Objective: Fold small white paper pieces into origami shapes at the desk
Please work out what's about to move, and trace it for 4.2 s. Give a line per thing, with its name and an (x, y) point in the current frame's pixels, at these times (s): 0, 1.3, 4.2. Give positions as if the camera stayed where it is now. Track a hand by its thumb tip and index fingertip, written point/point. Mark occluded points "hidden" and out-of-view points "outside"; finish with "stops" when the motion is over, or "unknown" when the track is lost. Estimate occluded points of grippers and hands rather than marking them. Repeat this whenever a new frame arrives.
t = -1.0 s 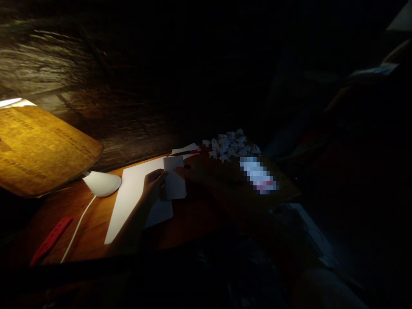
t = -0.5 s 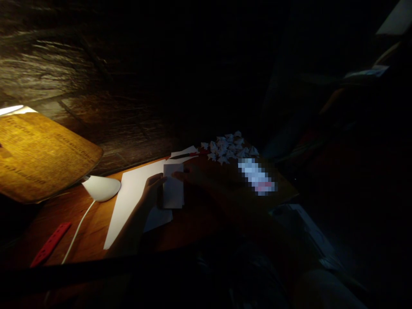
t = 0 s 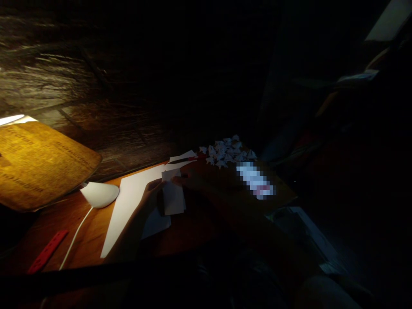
small white paper pieces: (173, 192) (174, 184) (175, 177)

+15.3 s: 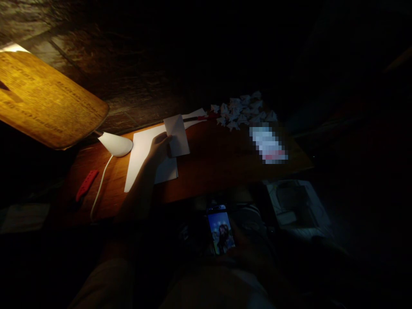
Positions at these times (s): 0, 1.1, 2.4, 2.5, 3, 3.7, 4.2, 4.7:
smartphone: (221, 230) (226, 231) (225, 229) (225, 229) (227, 234) (225, 231) (221, 220) (223, 220)
left hand: (174, 136)/(172, 137) (175, 136)/(173, 137) (175, 136)/(173, 137) (175, 136)/(173, 137) (175, 136)/(173, 137) (174, 136)/(170, 134) (169, 136)/(165, 131) (174, 141)/(169, 129)
right hand: (228, 257)/(221, 216) (225, 225)/(222, 212) (226, 228)/(222, 214) (225, 228)/(222, 215) (223, 221)/(220, 222) (225, 213)/(222, 217) (221, 233)/(221, 212) (218, 244)/(220, 209)

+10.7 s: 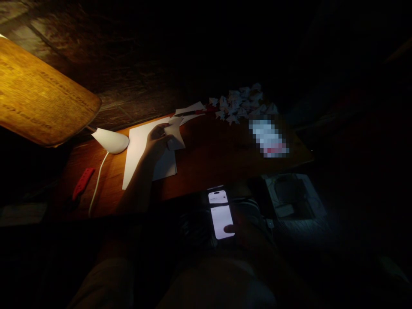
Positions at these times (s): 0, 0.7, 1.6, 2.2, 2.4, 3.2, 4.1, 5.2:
smartphone: (221, 214) (222, 213) (217, 217) (218, 221) (217, 223) (218, 222) (219, 223) hidden

